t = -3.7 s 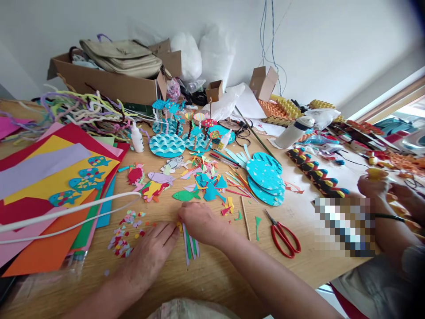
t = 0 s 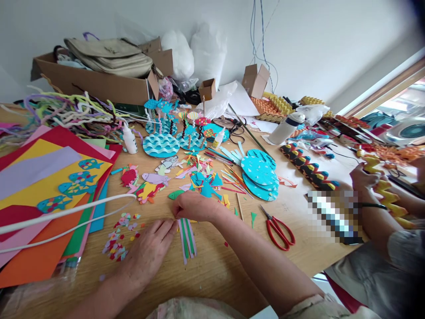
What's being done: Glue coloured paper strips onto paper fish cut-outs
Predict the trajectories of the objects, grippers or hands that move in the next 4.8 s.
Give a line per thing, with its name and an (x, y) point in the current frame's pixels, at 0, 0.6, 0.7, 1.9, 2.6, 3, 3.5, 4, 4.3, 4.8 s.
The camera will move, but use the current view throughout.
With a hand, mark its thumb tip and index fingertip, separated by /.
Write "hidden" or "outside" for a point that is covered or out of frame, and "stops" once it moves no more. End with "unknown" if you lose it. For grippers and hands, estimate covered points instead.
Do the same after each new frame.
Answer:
left hand: (160, 234)/(177, 223) (160, 236)/(176, 224) (161, 235)/(177, 223) (159, 237)/(176, 224) (160, 236)/(177, 223) (160, 236)/(177, 225) (141, 241)/(165, 230) (115, 242)/(112, 252) (115, 237)/(127, 235) (132, 230)/(135, 237)
right hand: (180, 216)/(178, 219) (179, 218)/(178, 219) (179, 217)/(178, 219) (179, 217)/(177, 220) (181, 215)/(179, 219) (180, 218)/(178, 219) (179, 220)/(178, 219) (182, 239)/(179, 246) (185, 259)/(183, 270) (181, 275)/(183, 285)

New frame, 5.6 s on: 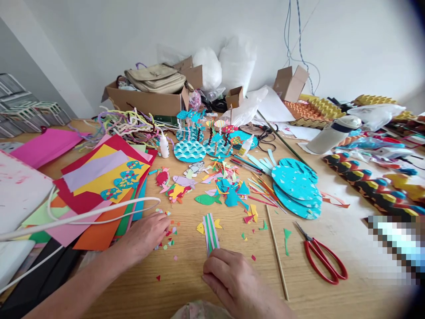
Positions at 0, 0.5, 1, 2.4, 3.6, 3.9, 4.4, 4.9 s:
small lilac paper piece: hidden hidden (164, 221) (169, 225) (181, 222) (188, 225) (188, 226) (191, 226)
left hand: (163, 228)/(165, 235) (166, 232)/(168, 237) (160, 225)/(159, 231) (165, 229)/(169, 220) (182, 225)/(178, 230) (189, 225)/(184, 229) (192, 221)/(189, 229) (191, 225)/(186, 232)
right hand: (204, 274)/(206, 282) (205, 274)/(207, 283) (206, 269)/(208, 278) (174, 230)/(172, 230) (191, 223)/(189, 223) (191, 226)/(191, 229) (190, 230)/(189, 232) (197, 227)/(195, 232)

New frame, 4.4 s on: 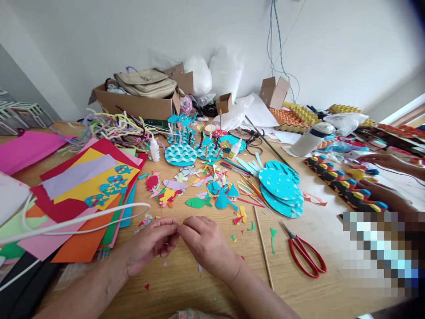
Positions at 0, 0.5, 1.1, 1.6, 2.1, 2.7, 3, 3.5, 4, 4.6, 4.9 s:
small lilac paper piece: (178, 229) (181, 229) (192, 229) (196, 229) (194, 229) (195, 229) (194, 227) (195, 226) (195, 223) (195, 226) hidden
left hand: (182, 224)/(179, 233) (181, 229)/(176, 236) (188, 230)/(187, 238) (177, 243)/(194, 242) (187, 240)/(189, 243) (191, 236)/(191, 242) (188, 235)/(191, 240) (189, 234)/(193, 239) (188, 234)/(193, 236) (186, 236)/(192, 244) (179, 240)/(194, 243)
right hand: (180, 234)/(179, 236) (187, 231)/(186, 235) (197, 231)/(197, 236) (201, 234)/(197, 238) (200, 236)/(195, 241) (201, 235)/(195, 240) (202, 234)/(196, 238) (202, 231)/(198, 233) (201, 234)/(194, 235) (200, 233)/(195, 235) (201, 233)/(197, 238)

